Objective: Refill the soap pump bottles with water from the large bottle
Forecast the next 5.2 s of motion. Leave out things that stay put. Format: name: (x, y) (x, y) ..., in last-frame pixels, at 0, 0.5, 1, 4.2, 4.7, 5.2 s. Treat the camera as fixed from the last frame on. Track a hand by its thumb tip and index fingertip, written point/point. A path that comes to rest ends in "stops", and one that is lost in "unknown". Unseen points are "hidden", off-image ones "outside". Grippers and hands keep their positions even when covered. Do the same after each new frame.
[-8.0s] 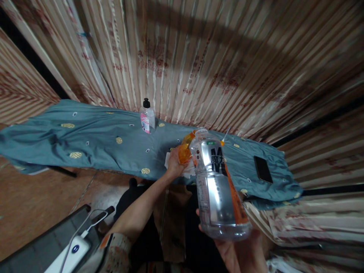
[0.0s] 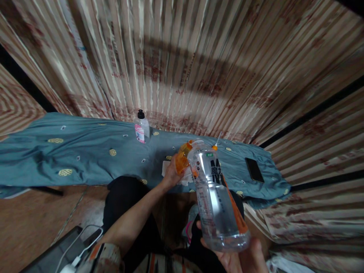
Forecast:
right hand: (257, 233)/(226, 211) (257, 231)/(227, 206) (262, 236)/(230, 205) (263, 241)/(225, 205) (253, 235)/(223, 208) (235, 224)/(223, 208)

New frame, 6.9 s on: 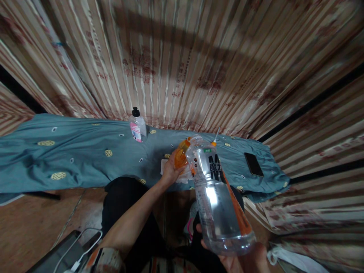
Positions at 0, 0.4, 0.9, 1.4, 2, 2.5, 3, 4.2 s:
right hand: (234, 217)/(224, 201) (234, 217)/(224, 201) (261, 237)/(226, 205) (261, 236)/(226, 203) (261, 236)/(225, 203) (241, 228)/(221, 206) (233, 222)/(223, 205) unknown

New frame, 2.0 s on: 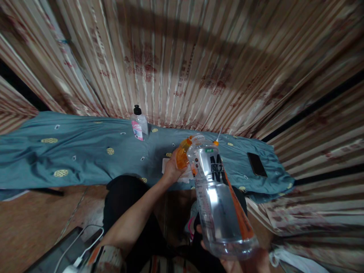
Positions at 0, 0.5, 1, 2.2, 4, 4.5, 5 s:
right hand: (264, 239)/(228, 204) (244, 230)/(224, 207) (236, 223)/(225, 206) unknown

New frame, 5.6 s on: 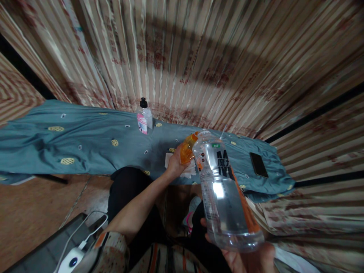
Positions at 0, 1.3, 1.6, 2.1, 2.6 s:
right hand: (235, 211)/(227, 197) (275, 238)/(236, 199) (274, 241)/(235, 198) (273, 239)/(236, 197) (276, 253)/(238, 204)

